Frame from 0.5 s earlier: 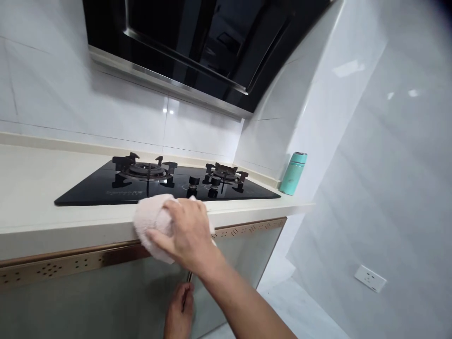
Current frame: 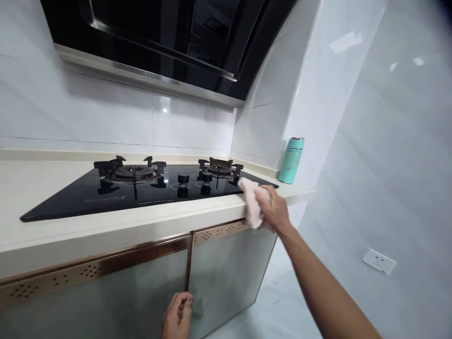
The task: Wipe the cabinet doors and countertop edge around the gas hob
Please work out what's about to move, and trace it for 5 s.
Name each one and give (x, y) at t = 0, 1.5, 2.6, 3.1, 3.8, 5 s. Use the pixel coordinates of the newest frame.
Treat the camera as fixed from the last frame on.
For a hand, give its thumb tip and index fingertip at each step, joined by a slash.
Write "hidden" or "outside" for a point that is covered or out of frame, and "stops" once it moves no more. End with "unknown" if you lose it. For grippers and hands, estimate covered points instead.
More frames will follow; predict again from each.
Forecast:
pale pink cleaning cloth: (252, 202) (79, 254) (181, 233) outside (192, 235) outside
right hand: (257, 194)/(257, 189) (62, 239)/(91, 228) (212, 216)/(206, 210) (209, 217)/(205, 209) (210, 219)/(207, 213) (208, 213)/(205, 209)

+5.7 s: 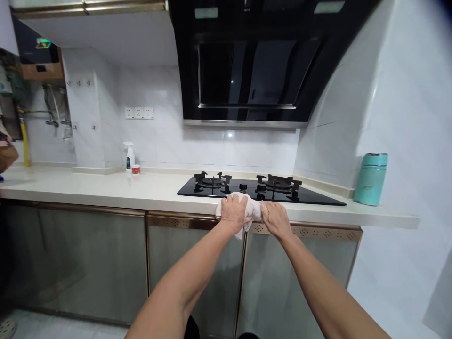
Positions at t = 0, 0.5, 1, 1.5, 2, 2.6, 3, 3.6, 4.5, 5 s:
pale pink cleaning cloth: (243, 212) (164, 208) (160, 207) (233, 211) (207, 209) (133, 207) (193, 208) (243, 211) (134, 207) (217, 208)
left hand: (251, 219)/(246, 200) (170, 211)/(164, 190) (165, 210)/(164, 193) (238, 217)/(231, 200) (213, 217)/(209, 197) (135, 207)/(137, 194) (197, 214)/(195, 198) (244, 219)/(239, 203) (135, 204)/(140, 192) (220, 214)/(219, 197)

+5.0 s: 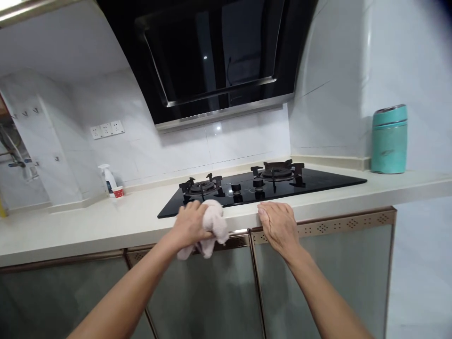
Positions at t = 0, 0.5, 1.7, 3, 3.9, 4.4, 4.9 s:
pale pink cleaning cloth: (208, 227) (242, 228) (378, 197) (327, 204) (214, 223) (226, 225) (328, 210)
left hand: (213, 234)/(208, 212) (257, 230)/(250, 204) (185, 222)/(182, 217) (182, 223)/(184, 219) (178, 226)/(179, 219) (178, 227)/(179, 221) (183, 225)/(185, 222)
right hand: (262, 212)/(256, 207) (248, 203)/(243, 195) (358, 170)/(366, 185) (308, 177)/(310, 183) (177, 214)/(184, 215) (215, 229)/(205, 211) (315, 188)/(317, 187)

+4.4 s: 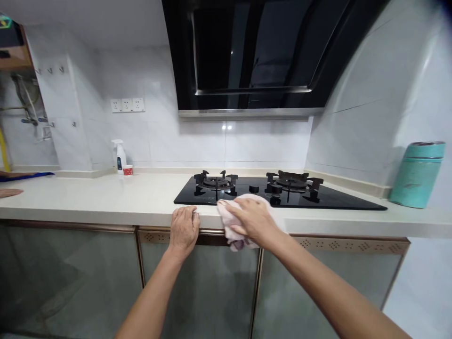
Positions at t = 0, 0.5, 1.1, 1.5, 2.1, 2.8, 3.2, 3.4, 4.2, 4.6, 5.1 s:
pale pink cleaning cloth: (244, 222) (345, 227) (210, 221) (223, 221) (194, 221) (203, 225) (230, 226) (187, 226) (180, 224) (209, 222) (203, 201)
left hand: (196, 215)/(197, 209) (201, 214)/(202, 211) (193, 209)/(191, 201) (237, 225)/(229, 206) (211, 227)/(207, 204) (218, 237)/(210, 207) (241, 240)/(242, 211) (200, 237)/(195, 206) (189, 228)/(183, 208) (217, 211)/(211, 205) (213, 188)/(204, 187)
right hand: (232, 224)/(224, 204) (337, 204)/(337, 204) (196, 205)/(198, 200) (249, 195)/(244, 203) (251, 213)/(249, 212) (250, 211)/(250, 213) (255, 216)/(251, 213) (254, 218)/(250, 214) (251, 214)/(249, 212) stops

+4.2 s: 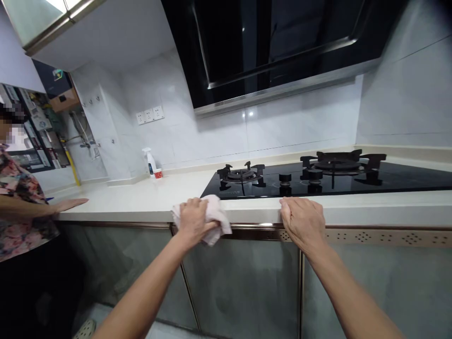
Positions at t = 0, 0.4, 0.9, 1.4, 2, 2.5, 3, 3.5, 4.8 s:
pale pink cleaning cloth: (208, 219) (235, 216) (228, 195) (263, 204) (189, 207) (241, 213) (253, 218) (150, 221) (264, 220)
left hand: (217, 222)/(208, 204) (242, 204)/(235, 198) (236, 181)/(227, 180) (278, 192)/(273, 188) (193, 191)/(184, 194) (250, 220)/(243, 199) (264, 233)/(251, 204) (150, 226)/(150, 206) (278, 215)/(274, 206)
right hand: (282, 204)/(280, 203) (284, 205)/(280, 203) (283, 202)/(280, 203) (284, 205)/(283, 208) (282, 208)/(278, 201) (281, 212)/(278, 202) (287, 213)/(282, 204) (285, 211)/(280, 206) (276, 210)/(272, 192)

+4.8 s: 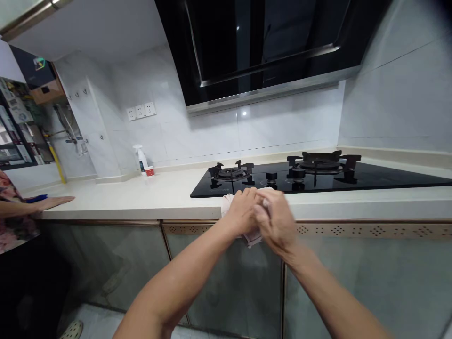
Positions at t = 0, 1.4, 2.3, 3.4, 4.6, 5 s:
pale pink cleaning cloth: (250, 217) (376, 189) (364, 196) hidden (264, 202) (236, 197)
left hand: (264, 212)/(260, 203) (239, 195)/(237, 189) (239, 193)/(237, 188) (238, 192)/(237, 189) (218, 189)/(220, 194) (192, 190)/(191, 194)
right hand: (259, 206)/(257, 190) (343, 160)/(350, 165) (332, 178)/(326, 174) unknown

